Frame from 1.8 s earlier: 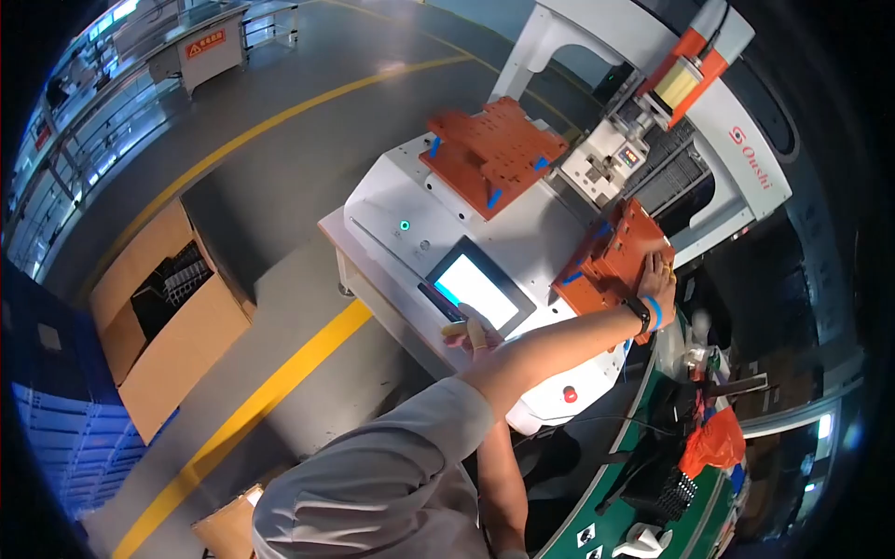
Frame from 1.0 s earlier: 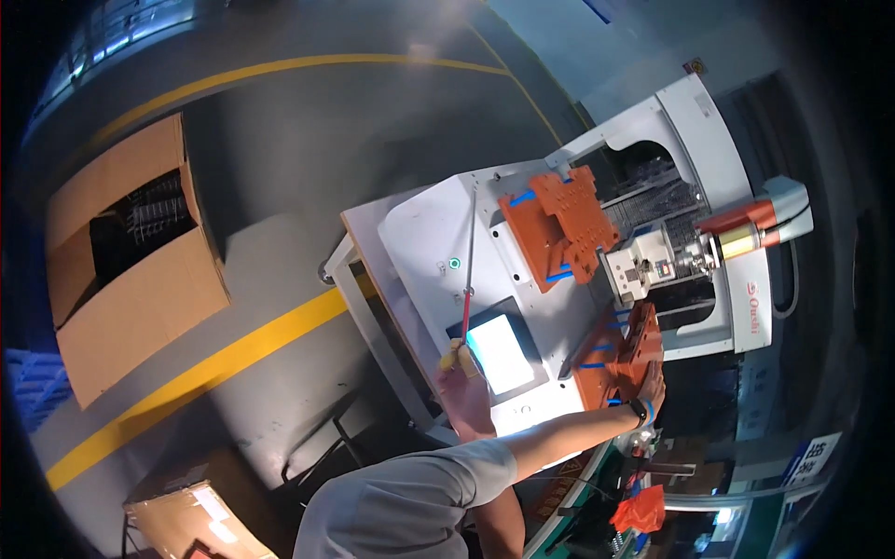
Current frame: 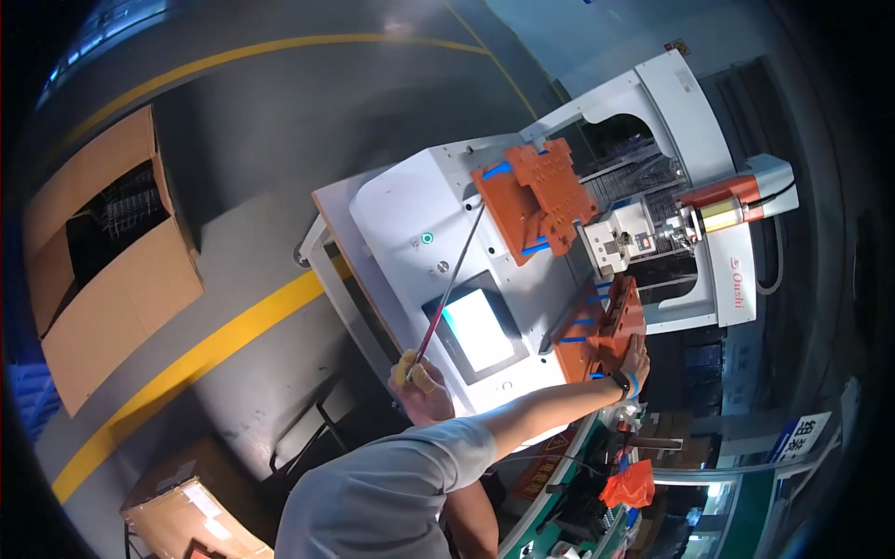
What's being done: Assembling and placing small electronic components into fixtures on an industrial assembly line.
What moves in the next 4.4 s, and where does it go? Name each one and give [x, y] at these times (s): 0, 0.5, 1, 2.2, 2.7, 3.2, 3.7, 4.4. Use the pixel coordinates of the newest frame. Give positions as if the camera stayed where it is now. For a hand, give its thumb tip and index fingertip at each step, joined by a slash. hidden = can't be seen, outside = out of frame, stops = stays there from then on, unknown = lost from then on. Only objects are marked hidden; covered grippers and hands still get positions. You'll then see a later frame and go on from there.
long metal file with red handle: [449, 289] [482, 314] [495, 236] [457, 262] [416, 294] [432, 298] [483, 411] [455, 456]
left hand: [641, 367]/[641, 350] [628, 367]/[632, 342] [621, 368]/[634, 329] [621, 363]/[627, 335] [624, 360]/[629, 332] [620, 359]/[623, 332] [623, 367]/[628, 349] [602, 290]/[615, 280]
right hand: [419, 365]/[400, 357] [440, 377]/[426, 364] [467, 270]/[452, 253] [403, 315]/[387, 314] [361, 374]/[353, 362] [387, 404]/[381, 393] [458, 472]/[458, 464] [458, 501]/[463, 489]

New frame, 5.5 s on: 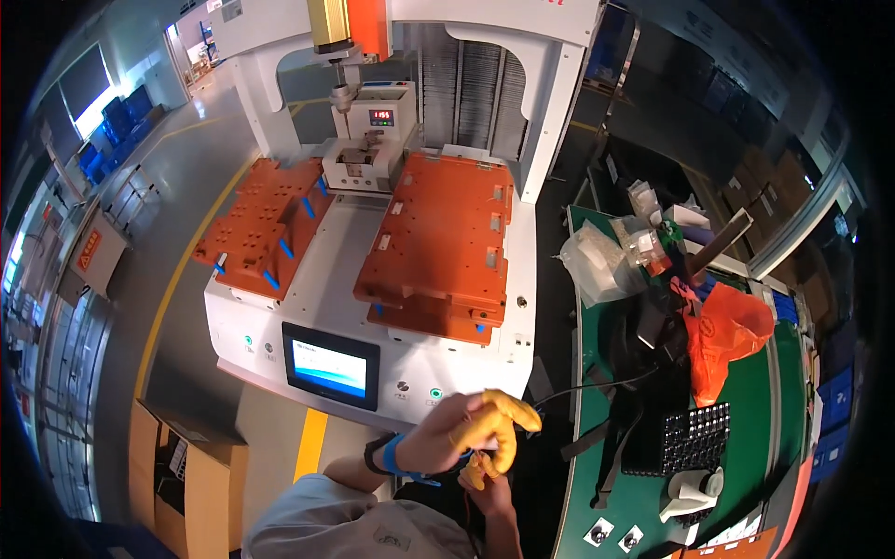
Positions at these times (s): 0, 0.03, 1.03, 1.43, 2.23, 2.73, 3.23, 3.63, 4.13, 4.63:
long metal file with red handle: [480, 456] [480, 455] [478, 449] [491, 469] [493, 491] [509, 499] [517, 502] [519, 510] [528, 532] [524, 520]
left hand: [493, 420]/[522, 414] [502, 430]/[531, 423] [478, 405]/[483, 411] [475, 428]/[484, 424] [485, 414]/[497, 430] [514, 432]/[521, 457] [530, 437]/[546, 457] [538, 443]/[555, 470] [550, 468]/[571, 500] [534, 455]/[564, 474]
right hand: [482, 461]/[472, 457] [475, 463]/[471, 455] [488, 448]/[479, 466] [521, 466]/[503, 482] [516, 515]/[499, 530] [524, 515]/[504, 523] [529, 514]/[505, 520] [529, 520]/[504, 528] [536, 531]/[511, 544] [532, 519]/[501, 533]

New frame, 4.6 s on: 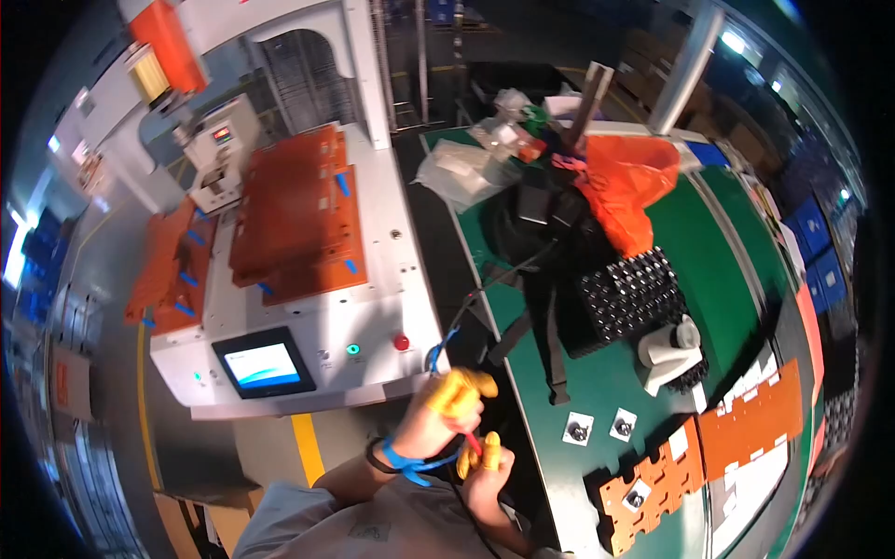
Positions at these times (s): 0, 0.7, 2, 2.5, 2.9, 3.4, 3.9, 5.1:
long metal file with red handle: [471, 440] [457, 453] [440, 413] [377, 375] [252, 342] [226, 279] [226, 279] hidden
left hand: [440, 367]/[488, 378] [446, 454]/[453, 434] [416, 381]/[450, 384] [387, 388]/[405, 382] [256, 355]/[257, 339] [254, 309]/[221, 302] [525, 471]/[508, 464] [613, 506]/[643, 480]
right hand: [494, 438]/[474, 464] [473, 442]/[474, 471] [472, 423]/[458, 451] [461, 417]/[440, 422] [474, 411]/[456, 415] [486, 406]/[460, 416] [518, 416]/[519, 434] [504, 493]/[497, 487]

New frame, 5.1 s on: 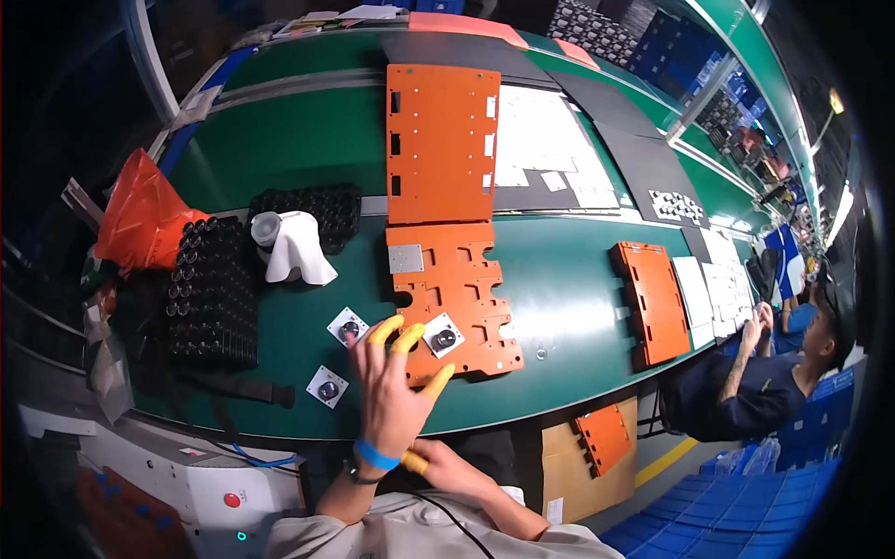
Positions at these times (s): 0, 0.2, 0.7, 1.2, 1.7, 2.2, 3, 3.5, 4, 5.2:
small white board with black lens: [327, 387] [327, 387] [327, 387] [327, 387] [327, 387] [327, 387] [327, 387] [335, 373] [337, 352] [320, 321]
small white board with black lens: [347, 328] [347, 328] [347, 328] [347, 328] [347, 328] [347, 328] [347, 328] [347, 328] [347, 328] [321, 320]
small white board with black lens: [442, 335] [442, 335] [442, 335] [442, 335] [442, 335] [442, 335] [442, 335] [442, 335] [420, 317] [643, 183]
small white board with black lens and grey back: [406, 259] [406, 259] [406, 259] [406, 259] [402, 256] [467, 301] [486, 300] [449, 319] [423, 313] [641, 184]
left hand: [443, 368]/[419, 331] [377, 391]/[351, 350] [389, 340]/[380, 312] [353, 258]/[347, 256] [368, 244]/[362, 252] [383, 294]/[401, 306] [375, 393]/[353, 374] [341, 389]/[324, 377] [347, 359]/[325, 334] [321, 337]/[308, 319]
right hand: [400, 458]/[395, 459] [444, 495]/[432, 485] [466, 287]/[477, 286] [455, 292]/[467, 293] [449, 293]/[462, 292] [450, 335]/[459, 277] [483, 311]/[484, 280] [444, 347]/[457, 311] [427, 336]/[436, 318] [644, 178]/[651, 178]

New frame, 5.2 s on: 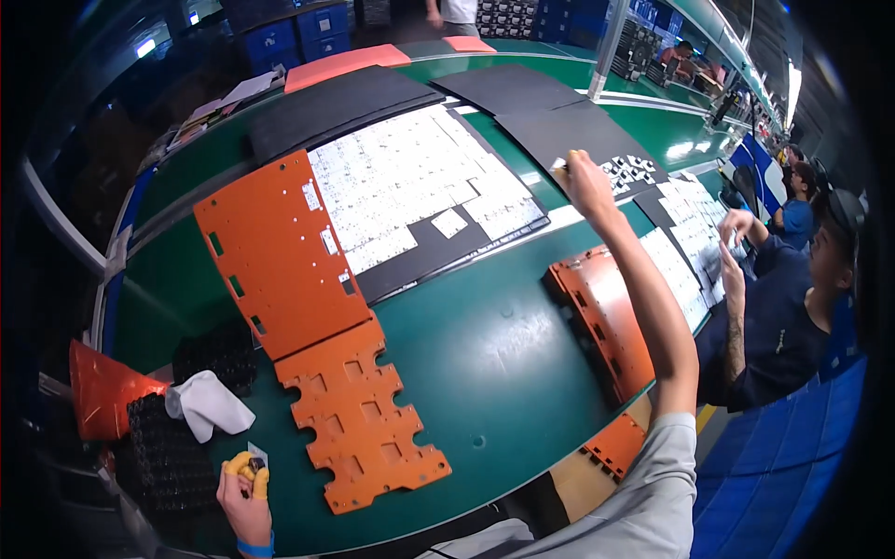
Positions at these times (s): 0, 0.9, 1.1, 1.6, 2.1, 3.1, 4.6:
small white board with black lens: [256, 460] [362, 414] [358, 414] [350, 414] [343, 414] hidden hidden
small white board with black lens: [256, 460] [361, 415] [358, 415] [351, 416] [345, 416] hidden hidden
left hand: [263, 473]/[246, 461] [366, 447]/[351, 423] [376, 432]/[356, 421] [334, 481]/[307, 447] [321, 476]/[301, 452] [286, 450]/[286, 441] [266, 440]/[267, 434]
right hand: [562, 168]/[570, 165] [413, 426]/[387, 418] [392, 417]/[358, 397] [353, 442]/[346, 424] [366, 432]/[361, 417] [570, 163]/[586, 162] [550, 134]/[556, 126]

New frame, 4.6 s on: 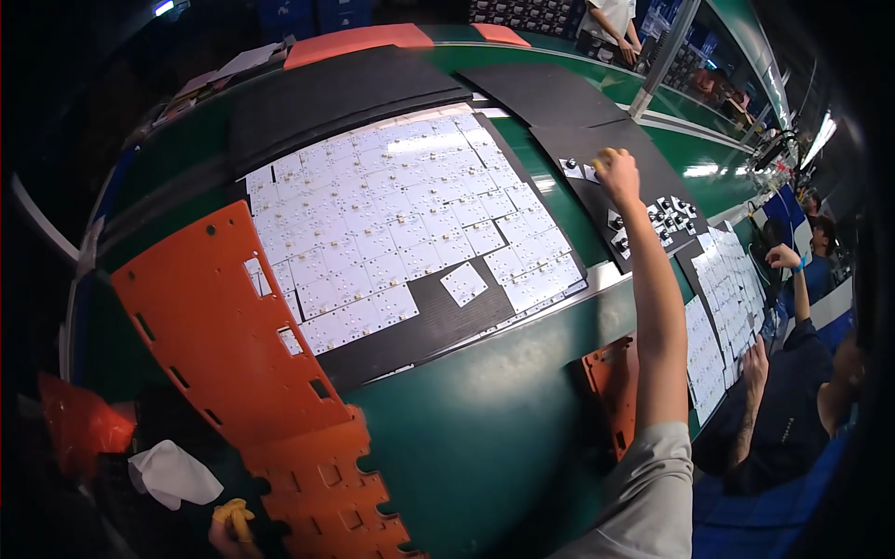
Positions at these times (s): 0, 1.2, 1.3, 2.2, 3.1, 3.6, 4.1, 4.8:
left hand: [238, 510]/[239, 499] [237, 509]/[240, 500] [237, 510]/[240, 501] [238, 509]/[239, 501] [238, 512]/[241, 501] [241, 509]/[239, 494] [242, 494]/[243, 482] [236, 491]/[237, 480]
right hand: [593, 158]/[600, 149] [582, 164]/[588, 155] [582, 160]/[590, 153] [578, 160]/[593, 152] [590, 136]/[604, 128] [553, 407]/[557, 366] unknown

